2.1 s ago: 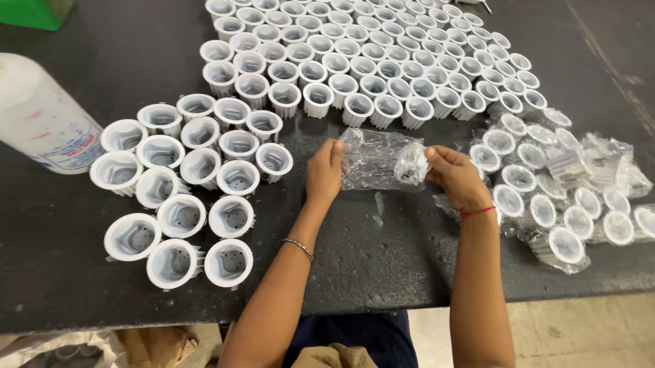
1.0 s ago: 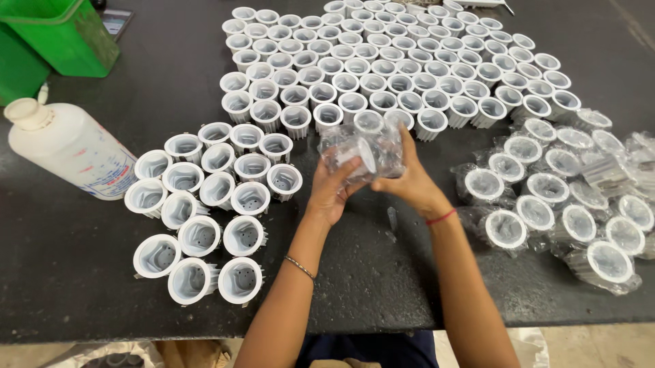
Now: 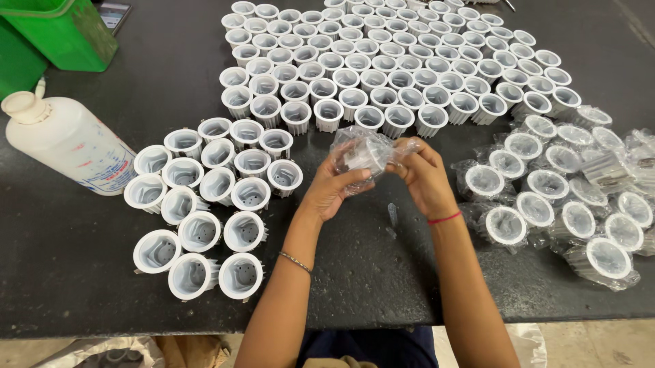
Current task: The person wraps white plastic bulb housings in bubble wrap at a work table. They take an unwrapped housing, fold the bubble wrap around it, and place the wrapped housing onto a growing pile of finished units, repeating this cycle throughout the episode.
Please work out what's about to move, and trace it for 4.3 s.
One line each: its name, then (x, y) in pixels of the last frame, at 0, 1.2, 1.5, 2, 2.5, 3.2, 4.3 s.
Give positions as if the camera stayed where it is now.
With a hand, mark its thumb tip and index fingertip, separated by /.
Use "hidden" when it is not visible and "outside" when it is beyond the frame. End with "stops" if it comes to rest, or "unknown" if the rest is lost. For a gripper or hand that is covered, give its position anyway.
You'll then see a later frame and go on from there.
white plastic bulb housing: (363, 158) (369, 149) (365, 164) (353, 155) (366, 163) (479, 133) (479, 133)
clear plastic wrap pouch: (366, 155) (368, 149) (366, 161) (353, 154) (361, 162) (478, 136) (478, 136)
left hand: (364, 173)/(359, 142) (356, 171)/(340, 148) (361, 162)/(351, 152) (361, 161)/(353, 145) (354, 163)/(356, 152) (366, 161)/(361, 145) (373, 214)/(378, 208)
right hand: (404, 152)/(398, 146) (390, 160)/(393, 146) (387, 164)/(385, 154) (373, 162)/(372, 145) (366, 178)/(372, 164) (514, 134)/(499, 125) outside

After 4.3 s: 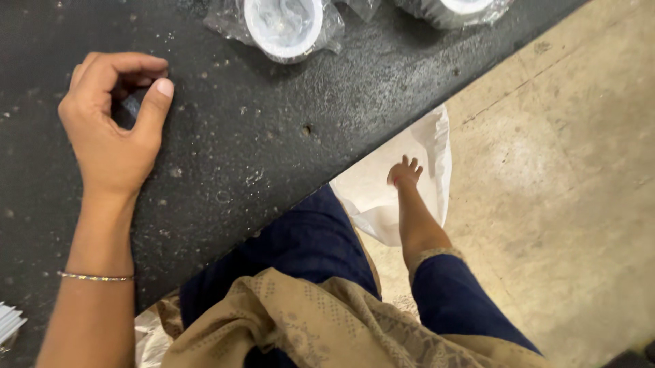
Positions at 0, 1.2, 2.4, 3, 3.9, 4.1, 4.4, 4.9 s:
left hand: (160, 90)/(157, 76) outside outside outside outside/(51, 0) outside outside outside
right hand: (391, 181)/(397, 165) outside outside (144, 38)/outside outside (22, 4)/outside (34, 116)/(14, 102) outside

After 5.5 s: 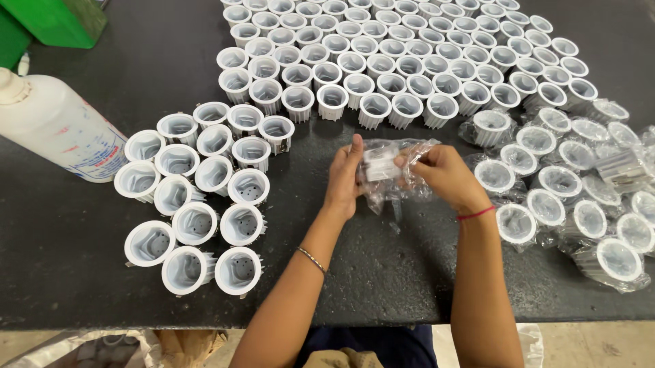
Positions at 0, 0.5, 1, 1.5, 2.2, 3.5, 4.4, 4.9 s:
white plastic bulb housing: (490, 126) (490, 126) (490, 126) (490, 126) (490, 126) (508, 124) (504, 123) hidden
white plastic bulb housing: (383, 164) (356, 160) (374, 157) (369, 154) (360, 147) (476, 140) stops
clear plastic wrap pouch: (488, 129) (488, 129) (488, 129) (488, 129) (488, 129) (508, 125) (505, 123) hidden
clear plastic wrap pouch: (395, 172) (378, 157) (381, 159) (370, 151) (358, 145) (474, 143) stops
left hand: (356, 142)/(364, 150) (344, 135)/(342, 139) (366, 143)/(372, 140) (372, 147)/(367, 137) (349, 146)/(347, 138) (371, 140)/(367, 132) (368, 145)/(364, 137) (369, 163)/(365, 150)
right hand: (401, 162)/(396, 162) (387, 191)/(410, 107) (404, 142)/(408, 132) (400, 150)/(389, 129) (358, 166)/(363, 144) (506, 133)/(514, 127) (501, 121)/(514, 105) outside

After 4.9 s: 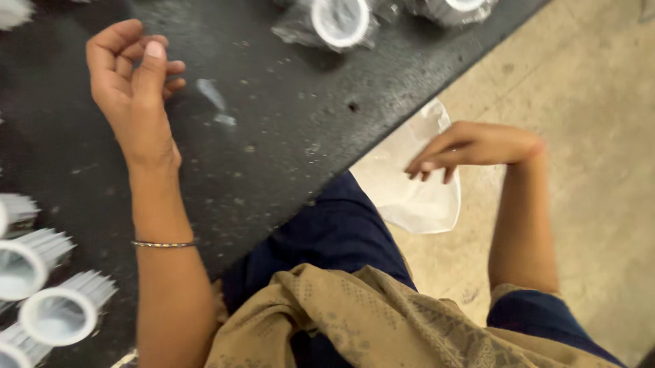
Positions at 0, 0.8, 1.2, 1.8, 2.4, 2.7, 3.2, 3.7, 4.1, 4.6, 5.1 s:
clear plastic wrap pouch: hidden hidden hidden (384, 64) (114, 23) (111, 13) (143, 20) (179, 31) (172, 7) (59, 38) (79, 49)
left hand: (158, 50)/(139, 34) (184, 91)/(180, 83) (198, 83)/(199, 69) (209, 18)/(204, 5) (79, 21)/(108, 27) (91, 9)/(98, 16) (39, 35)/(100, 19) (128, 25)/(118, 31) (140, 34)/(116, 22) (40, 32)/(25, 37) (73, 58)/(60, 53)
right hand: (429, 166)/(412, 169) (384, 206)/(385, 200) (380, 183)/(388, 173) (405, 39)/(401, 26) (169, 30)/(165, 11) (147, 11)/outside outside outside outside outside (105, 106)/(68, 59)

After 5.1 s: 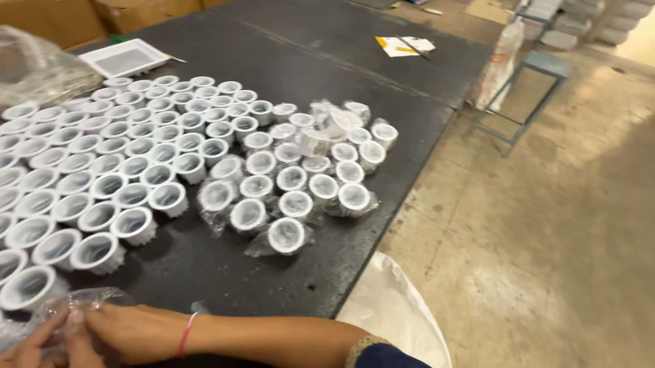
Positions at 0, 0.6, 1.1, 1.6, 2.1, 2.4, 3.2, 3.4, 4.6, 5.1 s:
white plastic bulb housing: outside outside outside outside outside outside (197, 184) (212, 211) (84, 313) (123, 294)
clear plastic wrap pouch: (87, 305) (109, 308) (169, 270) (158, 258) (187, 250) (192, 241) (182, 243) (179, 249) (129, 266) (143, 266)
left hand: (80, 313)/(69, 313) (109, 291)/(109, 276) (108, 293)/(110, 294) (106, 298)/(122, 306) (146, 267)/(143, 280) (149, 257)/(151, 265) (122, 280)/(137, 277) (119, 285)/(134, 280) (117, 287)/(95, 282) (161, 280)/(134, 266)
right hand: (97, 351)/(76, 316) (85, 339)/(72, 254) (147, 308)/(112, 264) (198, 241)/(165, 223) (217, 225)/(191, 213) (131, 223)/(123, 216) (216, 140)/(213, 146) (222, 177)/(219, 182) (172, 282)/(147, 218) (161, 237)/(157, 230)

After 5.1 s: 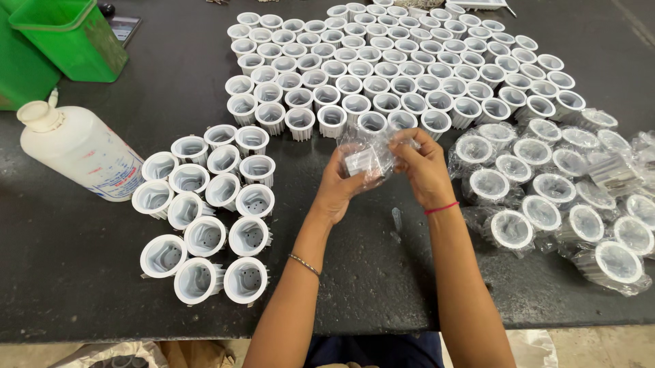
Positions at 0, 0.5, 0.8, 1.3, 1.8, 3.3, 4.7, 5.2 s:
white plastic bulb housing: (361, 163) (337, 158) (350, 161) (325, 161) (341, 159) (409, 148) hidden hidden
clear plastic wrap pouch: (368, 155) (334, 152) (351, 159) (318, 156) (339, 160) (405, 149) hidden hidden
left hand: (372, 174)/(363, 150) (349, 155)/(339, 144) (359, 165)/(352, 148) (316, 142)/(324, 143) (308, 146)/(331, 140) (325, 145)/(317, 126) (337, 193)/(339, 172) (366, 204)/(359, 183)
right hand: (393, 146)/(395, 139) (363, 165)/(357, 148) (370, 163)/(372, 141) (338, 175)/(336, 155) (343, 171)/(352, 153) (419, 169)/(426, 143) (411, 367)/(414, 362) (403, 348)/(405, 337)

